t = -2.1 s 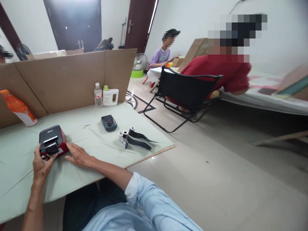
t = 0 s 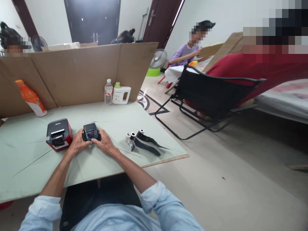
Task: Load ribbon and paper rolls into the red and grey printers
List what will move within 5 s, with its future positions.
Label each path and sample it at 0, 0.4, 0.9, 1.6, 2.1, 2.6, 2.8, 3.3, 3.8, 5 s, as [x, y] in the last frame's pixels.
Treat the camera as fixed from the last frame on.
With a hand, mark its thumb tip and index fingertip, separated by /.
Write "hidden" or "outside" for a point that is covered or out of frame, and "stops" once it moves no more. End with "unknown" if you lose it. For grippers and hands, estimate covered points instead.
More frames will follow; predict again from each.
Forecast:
left hand: [91, 142]/[87, 129] [90, 142]/[83, 125] [89, 137]/[88, 129] [89, 130]/[89, 129] [92, 132]/[92, 126] [90, 134]/[88, 128] [89, 134]/[88, 129] [89, 134]/[88, 131] [88, 134]/[88, 130] [89, 135]/[88, 133]

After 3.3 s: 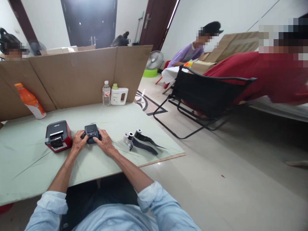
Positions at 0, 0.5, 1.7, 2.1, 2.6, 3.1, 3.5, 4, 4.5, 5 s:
left hand: [88, 135]/[87, 132] [87, 135]/[87, 131] [88, 137]/[87, 134] [88, 137]/[87, 133] [87, 135]/[87, 129] [89, 132]/[91, 126] [85, 133]/[91, 126] [87, 131]/[90, 125] [86, 119]/[87, 123] [82, 128]/[84, 124]
right hand: [94, 138]/[96, 129] [94, 138]/[95, 129] [92, 140]/[95, 129] [92, 140]/[96, 128] [93, 139]/[96, 128] [93, 138]/[96, 128] [95, 137]/[95, 128] [96, 135]/[94, 126] [95, 133]/[91, 126] [92, 126]/[90, 127]

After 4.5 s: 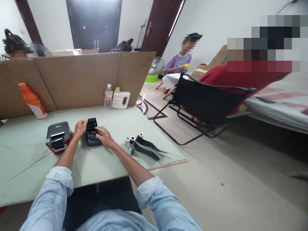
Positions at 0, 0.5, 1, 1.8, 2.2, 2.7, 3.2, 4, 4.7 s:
black-core roll with short dark ribbon: [91, 132] [91, 130] [92, 127] [101, 132] [107, 136] [107, 136] [109, 134] [122, 136] [123, 138]
left hand: [88, 120]/[89, 125] [83, 130]/[85, 125] [90, 130]/[91, 127] [97, 134]/[100, 132] [102, 137]/[107, 136] [102, 137]/[107, 135] [107, 134]/[110, 133] [121, 141]/[125, 136] [123, 144]/[128, 137]
right hand: [96, 135]/[93, 129] [94, 128]/[91, 129] [92, 119]/[91, 122] [106, 135]/[103, 135] [112, 147]/[107, 146] [113, 146]/[109, 145] [115, 145]/[112, 145] [148, 148]/[147, 142] [142, 147]/[142, 145]

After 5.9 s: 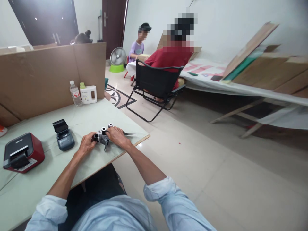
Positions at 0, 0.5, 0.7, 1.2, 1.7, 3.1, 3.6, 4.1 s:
white-core roll with long black ribbon: [104, 131] [103, 128] [102, 125] [81, 137] [61, 146] [65, 140] [84, 126] [106, 126]
left hand: [95, 142]/[99, 135] [91, 142]/[98, 134] [90, 138]/[95, 131] [81, 141]/[87, 136] [58, 149]/[61, 143] [58, 140]/[62, 136] [80, 127]/[84, 125] [105, 129]/[107, 124]
right hand: [107, 132]/[108, 134] [108, 129]/[108, 134] [107, 126]/[108, 132] [88, 140]/[90, 146] [79, 147]/[77, 149] [71, 148]/[65, 148] [99, 140]/[95, 139] [121, 140]/[119, 142]

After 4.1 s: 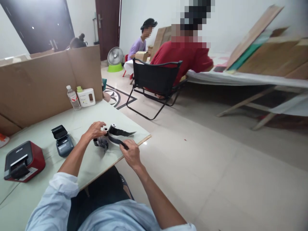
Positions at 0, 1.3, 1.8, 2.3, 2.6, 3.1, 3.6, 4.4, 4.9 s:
small white roll with grey strip: hidden [86, 137] [64, 140] [63, 143] stops
left hand: [105, 132]/[106, 127] [82, 136]/[83, 134] [62, 144]/[64, 140] [61, 145]/[64, 142] stops
right hand: [121, 143]/[119, 145] [89, 141]/[86, 135] [71, 142]/[66, 143] [66, 145]/[64, 145] [65, 143]/[64, 144] stops

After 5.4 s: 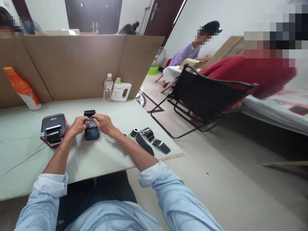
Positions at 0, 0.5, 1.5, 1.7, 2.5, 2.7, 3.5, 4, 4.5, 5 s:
small grey printer: [92, 130] [92, 130] [92, 130] [92, 130] [89, 129] [89, 129] [89, 130] [91, 130] [91, 128] [104, 118]
left hand: [88, 125]/[91, 122] [87, 125]/[93, 122] [85, 127]/[91, 125] [84, 124]/[88, 119] [86, 120]/[86, 112] [86, 121]/[87, 114] [88, 136]/[88, 124] [90, 140]/[88, 124] [89, 139]/[88, 119] [101, 127]/[101, 109]
right hand: [94, 118]/[91, 119] [96, 119]/[93, 120] [91, 125]/[90, 126] [90, 126]/[90, 128] [89, 128]/[89, 128] [89, 129]/[89, 130] [89, 134]/[89, 129] [93, 139]/[94, 123] [91, 138]/[95, 120] [88, 140]/[92, 142]

